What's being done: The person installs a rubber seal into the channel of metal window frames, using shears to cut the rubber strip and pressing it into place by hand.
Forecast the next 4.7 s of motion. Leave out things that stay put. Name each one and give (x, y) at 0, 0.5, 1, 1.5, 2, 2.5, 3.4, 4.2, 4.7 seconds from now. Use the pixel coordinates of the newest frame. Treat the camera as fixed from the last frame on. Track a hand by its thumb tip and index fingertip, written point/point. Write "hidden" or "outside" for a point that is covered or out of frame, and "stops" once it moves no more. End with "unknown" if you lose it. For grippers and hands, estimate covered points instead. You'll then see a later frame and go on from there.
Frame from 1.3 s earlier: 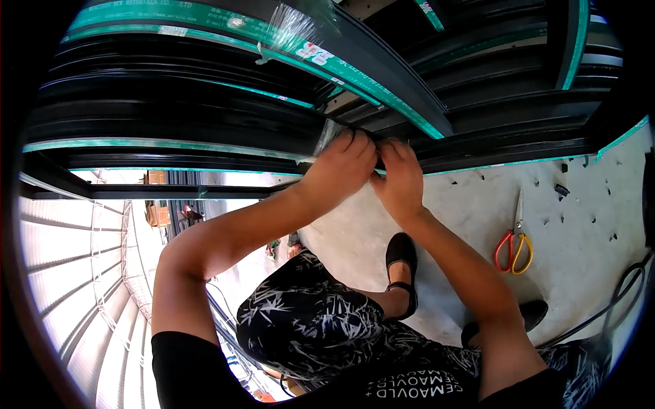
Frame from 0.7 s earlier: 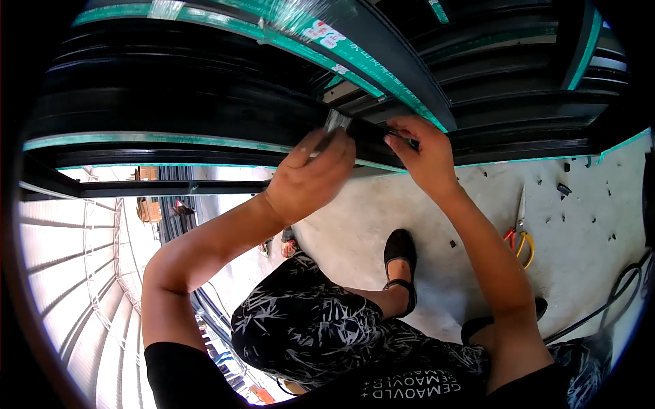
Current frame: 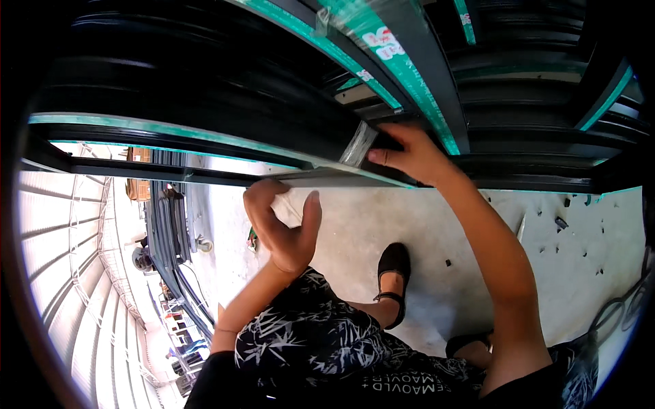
black rubber seal strip: (381, 137) (386, 136) (362, 146) (345, 130) (351, 134) (386, 146) (389, 148) (382, 146) (371, 138)
left hand: (315, 197)/(287, 185) (345, 143)/(302, 128) (335, 136)/(287, 119) (326, 129)/(277, 119) (276, 109)/(234, 112) (343, 134)/(295, 124) (349, 142)/(308, 128) (352, 157)/(273, 140) (336, 169)/(358, 148)
right hand: (367, 157)/(365, 133) (369, 146)/(361, 127) (365, 156)/(358, 134) (351, 130)/(354, 123) (356, 138)/(360, 127) (387, 154)/(387, 139) (393, 155)/(390, 135) (385, 155)/(385, 146) (353, 180)/(372, 144)

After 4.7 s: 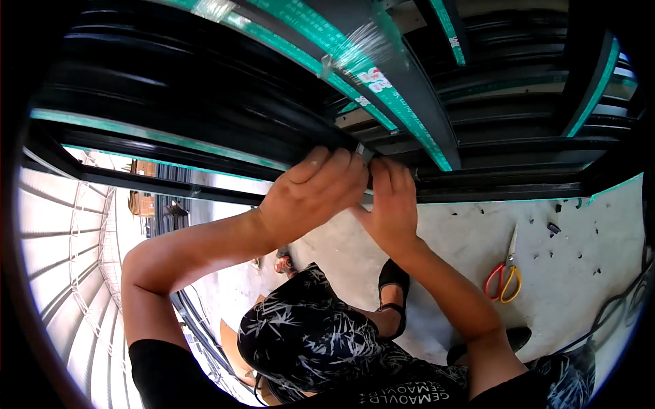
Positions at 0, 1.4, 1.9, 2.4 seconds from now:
black rubber seal strip: (369, 158) (382, 166) (382, 172) (386, 171)
left hand: (338, 186)/(358, 167) (357, 178)/(364, 168) (355, 181)/(359, 170) (367, 190)/(372, 176)
right hand: (354, 197)/(371, 164) (360, 192)/(378, 170) (373, 198)/(388, 174) (384, 191)/(388, 175)

